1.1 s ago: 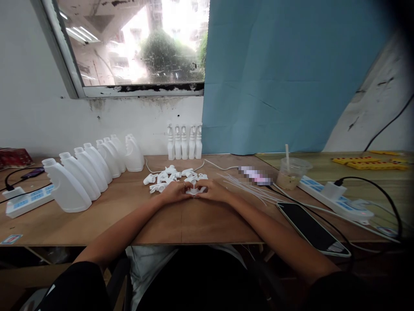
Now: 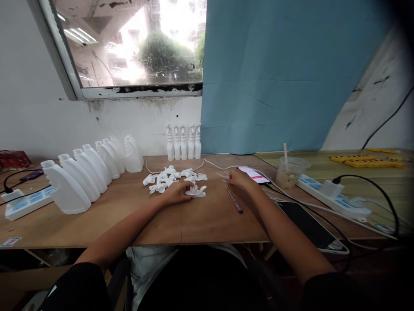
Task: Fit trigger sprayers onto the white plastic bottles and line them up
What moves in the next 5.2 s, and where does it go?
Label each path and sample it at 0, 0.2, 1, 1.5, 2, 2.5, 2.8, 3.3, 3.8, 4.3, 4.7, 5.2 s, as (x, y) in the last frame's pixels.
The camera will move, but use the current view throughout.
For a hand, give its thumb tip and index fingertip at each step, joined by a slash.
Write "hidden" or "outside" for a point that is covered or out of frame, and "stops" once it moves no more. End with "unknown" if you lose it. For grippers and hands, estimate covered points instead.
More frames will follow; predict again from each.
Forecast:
white trigger sprayer: (196, 191) (196, 191) (197, 191) (197, 190) (196, 191) (196, 192) (195, 191) (191, 179) (199, 171) (206, 168) (219, 160) (231, 158)
thin translucent dip tube: hidden hidden (240, 155) (212, 156) (207, 158) (200, 160) (198, 163) (185, 166) (195, 160) (202, 149) (207, 141) (212, 155)
white plastic bottle: (133, 157) (133, 157) (133, 157) (133, 157) (133, 157) (133, 157) (133, 157) (133, 157) (133, 157) (134, 156) (149, 152) (154, 161)
left hand: (191, 197)/(194, 188) (192, 196)/(193, 187) (191, 196)/(194, 188) (192, 196)/(196, 185) (191, 197)/(196, 185) (192, 197)/(195, 185) (192, 197)/(195, 186) (192, 189)/(190, 179) (157, 161)/(152, 155) (142, 156)/(127, 151) (153, 161)/(144, 148) (161, 170)/(159, 154)
right hand: (232, 181)/(231, 183) (230, 181)/(229, 183) (231, 153)/(231, 152) (197, 178)/(198, 182) (195, 179)/(197, 183) (193, 182)/(197, 185) (193, 184)/(197, 187) (194, 184)/(194, 174) (202, 171)/(206, 172) (209, 167)/(214, 169) (220, 160)/(226, 162) (232, 157)/(235, 154)

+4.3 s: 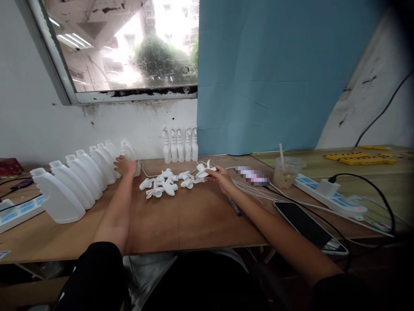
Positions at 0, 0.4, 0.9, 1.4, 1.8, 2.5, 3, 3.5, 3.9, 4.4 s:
white trigger sprayer: (202, 171) (216, 162) (227, 160) (228, 160) (221, 163) (209, 170) (210, 170) stops
thin translucent dip tube: (198, 152) (203, 143) (208, 158) (208, 159) (200, 164) hidden hidden hidden hidden hidden
white plastic bottle: (130, 161) (144, 156) (149, 165) (151, 166) (161, 171) (175, 178) stops
left hand: (138, 160)/(122, 156) (149, 165)/(140, 152) (157, 173)/(154, 157) (157, 174)/(156, 158) (166, 180)/(169, 163) (178, 187)/(184, 170) stops
right hand: (205, 169)/(211, 171) (216, 162)/(223, 164) (228, 159)/(231, 156) (229, 159)/(231, 155) (220, 162)/(221, 158) (203, 171)/(208, 168) (203, 171)/(210, 168) (203, 171)/(209, 167) (203, 171)/(209, 168) (203, 178)/(201, 165)

